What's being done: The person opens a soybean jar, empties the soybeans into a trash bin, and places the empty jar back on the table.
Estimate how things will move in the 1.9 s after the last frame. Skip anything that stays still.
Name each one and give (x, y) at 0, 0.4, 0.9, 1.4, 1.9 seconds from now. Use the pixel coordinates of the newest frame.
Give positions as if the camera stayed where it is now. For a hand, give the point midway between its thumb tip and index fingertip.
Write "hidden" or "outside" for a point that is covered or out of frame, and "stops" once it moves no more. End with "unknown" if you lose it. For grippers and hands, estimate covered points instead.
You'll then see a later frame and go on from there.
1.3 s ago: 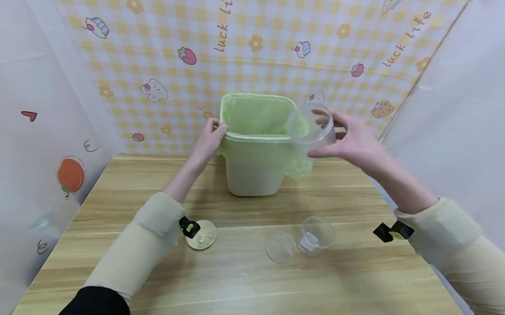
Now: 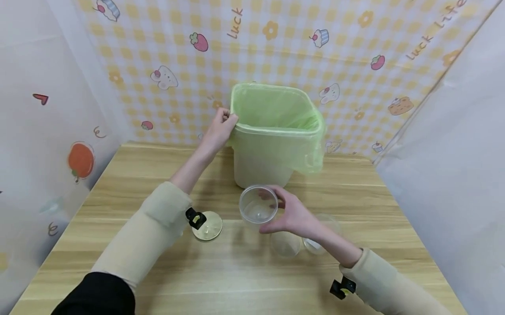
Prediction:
clear plastic jar: (259, 207) (251, 221) (245, 233) (242, 236) (241, 236)
right hand: (256, 211) (249, 224) (243, 235) (240, 238) (240, 234)

